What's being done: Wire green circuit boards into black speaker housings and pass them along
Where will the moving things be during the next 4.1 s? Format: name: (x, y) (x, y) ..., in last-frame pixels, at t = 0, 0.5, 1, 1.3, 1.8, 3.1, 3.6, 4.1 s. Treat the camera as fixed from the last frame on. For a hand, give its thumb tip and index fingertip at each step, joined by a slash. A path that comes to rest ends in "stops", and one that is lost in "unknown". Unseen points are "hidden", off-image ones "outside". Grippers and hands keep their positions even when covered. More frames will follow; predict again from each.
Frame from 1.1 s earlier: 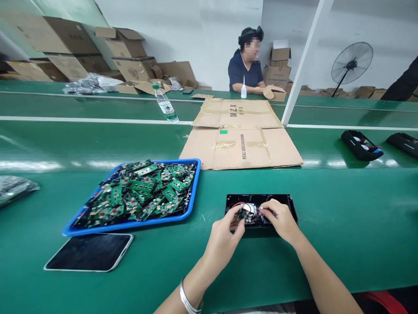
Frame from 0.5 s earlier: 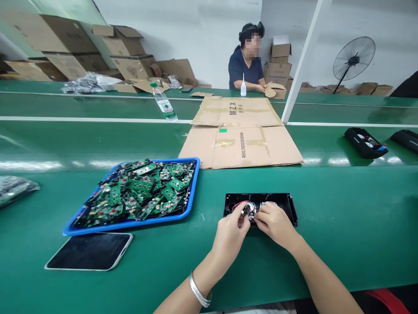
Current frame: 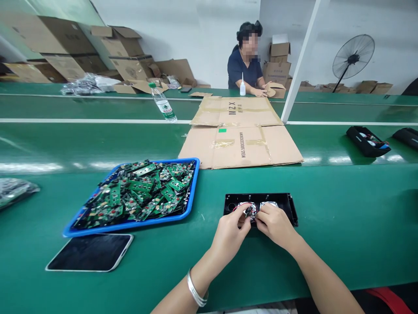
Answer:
black speaker housing: (260, 212) (260, 212) (260, 212) (260, 212) (259, 210) (361, 207) (383, 221) (383, 221)
small green circuit board: (248, 211) (249, 212) (251, 215) (249, 213) (233, 208) hidden hidden hidden
left hand: (248, 217)/(253, 207) (249, 217)/(254, 207) (249, 219)/(257, 211) (247, 217)/(252, 208) (242, 212)/(232, 209) unknown
right hand: (257, 217)/(261, 222) (257, 217)/(257, 220) (257, 218)/(254, 215) (257, 217)/(254, 212) (264, 210)/(264, 191) (350, 218)/(362, 202) (334, 206)/(336, 198) (301, 212)/(301, 204)

